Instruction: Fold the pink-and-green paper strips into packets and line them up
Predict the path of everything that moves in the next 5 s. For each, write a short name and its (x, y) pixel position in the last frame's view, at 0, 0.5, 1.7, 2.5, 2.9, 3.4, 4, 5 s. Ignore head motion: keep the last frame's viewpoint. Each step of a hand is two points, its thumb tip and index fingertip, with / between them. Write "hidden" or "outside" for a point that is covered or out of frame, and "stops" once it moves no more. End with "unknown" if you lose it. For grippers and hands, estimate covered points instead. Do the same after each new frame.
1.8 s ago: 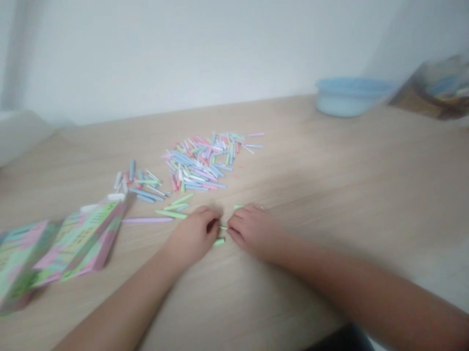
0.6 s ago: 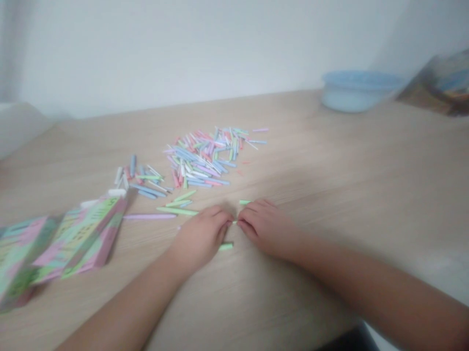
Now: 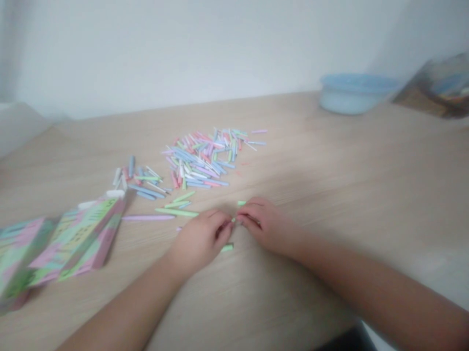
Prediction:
green pen barrel: (243, 203) (248, 204) (236, 213) (234, 218) (220, 213) (219, 213) (215, 213) (226, 222)
white pen refill: hidden (252, 223) (252, 223) (252, 223) (252, 223) (249, 222) (259, 200) (251, 213)
small green pen plug: (233, 220) (228, 213) (222, 206) hidden hidden hidden hidden hidden
left hand: (230, 225)/(229, 230) (227, 218)/(227, 220) (224, 209)/(225, 208) (235, 222)/(237, 216) (224, 217)/(225, 211) (223, 217)/(222, 214) (220, 216)/(220, 212) (232, 226)/(236, 219)
right hand: (238, 218)/(237, 220) (253, 208)/(252, 207) (242, 223)/(240, 220) (239, 227)/(234, 225) (246, 225)/(240, 219) (252, 220)/(253, 227) (257, 192)/(257, 202) (254, 215)/(251, 213)

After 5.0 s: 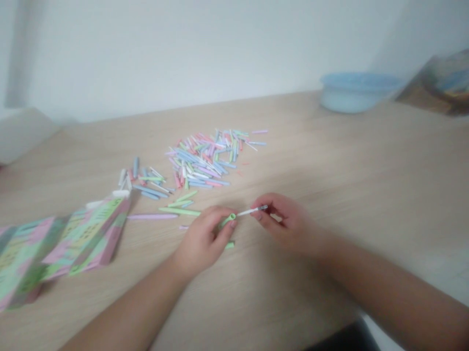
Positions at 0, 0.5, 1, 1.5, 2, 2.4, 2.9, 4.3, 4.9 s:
green pen barrel: (228, 220) (229, 222) (232, 221) (220, 212) (218, 213) (219, 225) (222, 230) hidden hidden
green tapered pen front section: (229, 245) (229, 245) (229, 245) (227, 241) (242, 206) (253, 210) (265, 209) (245, 228) (243, 226)
white pen refill: (251, 211) (254, 214) (241, 217) (223, 205) (220, 205) (230, 218) (235, 221) hidden hidden
left hand: (233, 224)/(237, 217) (234, 227)/(240, 218) (235, 227)/(239, 217) (223, 217)/(227, 210) (220, 218)/(226, 215) (226, 222)/(222, 236) (231, 226)/(226, 239) (242, 236)/(240, 237) (241, 232)/(242, 230)
right hand: (254, 213)/(252, 211) (265, 216)/(264, 215) (246, 227)/(246, 209) (231, 244)/(227, 241) (248, 208)/(248, 216) (248, 218)/(257, 214) (261, 214)/(265, 210) (247, 243)/(245, 228) (249, 230)/(240, 220)

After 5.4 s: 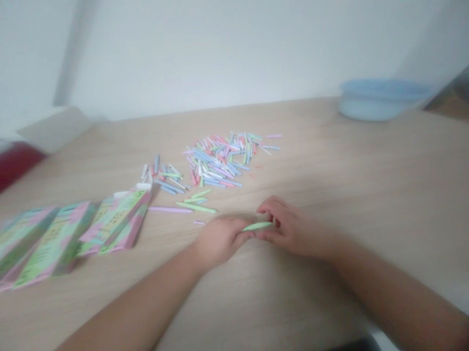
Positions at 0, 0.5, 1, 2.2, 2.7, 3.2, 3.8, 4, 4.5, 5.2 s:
green pen barrel: hidden hidden hidden (230, 205) (219, 207) hidden hidden hidden hidden hidden
green tapered pen front section: (257, 226) (256, 228) (250, 229) (235, 196) (229, 197) (204, 191) (204, 198) (197, 198) stops
left hand: (255, 235)/(256, 228) (255, 235)/(255, 229) (252, 235)/(252, 210) (235, 205)/(237, 207) (231, 205)/(232, 201) (201, 199)/(200, 197) (195, 203)/(202, 197) (187, 213)/(196, 208) (170, 213)/(182, 206) (183, 200)/(186, 195)
right hand: (261, 232)/(259, 224) (261, 233)/(261, 230) (259, 227)/(265, 237) outside/(211, 322) (236, 273)/(222, 270) (269, 236)/(245, 209) (257, 227)/(241, 223) (258, 218)/(241, 222) (258, 203)/(240, 218) (258, 203)/(242, 216)

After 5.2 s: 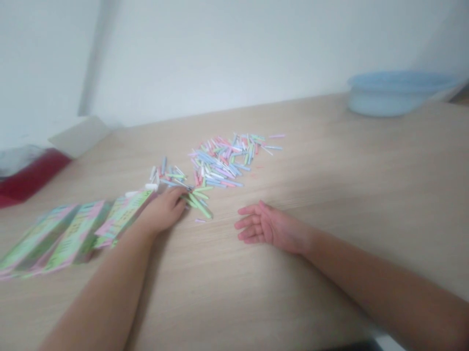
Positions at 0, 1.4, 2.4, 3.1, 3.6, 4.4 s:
long green pen: (200, 206) hidden (175, 194) stops
long blue pen: hidden hidden (234, 184) (239, 175) (268, 170) (269, 152)
left hand: (186, 199)/(189, 194) (209, 203)/(212, 184) (232, 192)/(226, 179) (228, 183)/(227, 169) (230, 189)/(233, 183) (227, 189)/(230, 184)
right hand: (256, 202)/(240, 215) (248, 216)/(240, 221) (239, 187)/(239, 188) (255, 174)/(256, 176) (260, 167)/(270, 174) (267, 159)/(265, 162)

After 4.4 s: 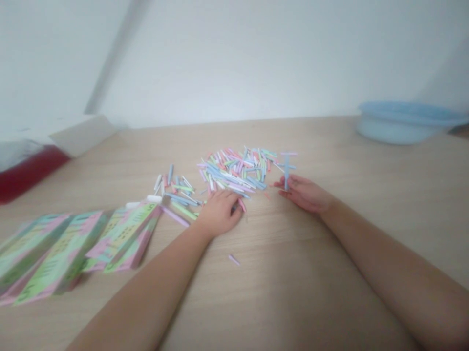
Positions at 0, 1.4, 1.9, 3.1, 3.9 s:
long blue pen: (287, 173) (280, 169) (246, 182) (186, 196) (186, 196)
left hand: (239, 209)/(242, 203) (246, 214)/(250, 207) (251, 216)/(253, 213) (249, 214)/(249, 211) (249, 212)/(252, 203)
right hand: (284, 180)/(281, 182) (282, 178)/(279, 182) (256, 190)/(249, 182) (245, 195)/(244, 194) (214, 187)/(208, 185)

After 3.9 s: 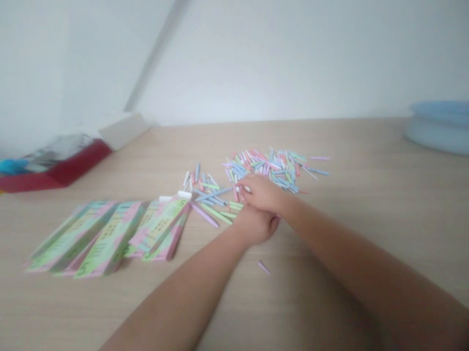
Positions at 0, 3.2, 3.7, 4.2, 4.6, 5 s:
right hand: (242, 189)/(236, 186) (230, 199)/(230, 202) (238, 190)/(234, 191) (244, 190)/(243, 194) (256, 185)/(252, 188) (262, 182)/(254, 183)

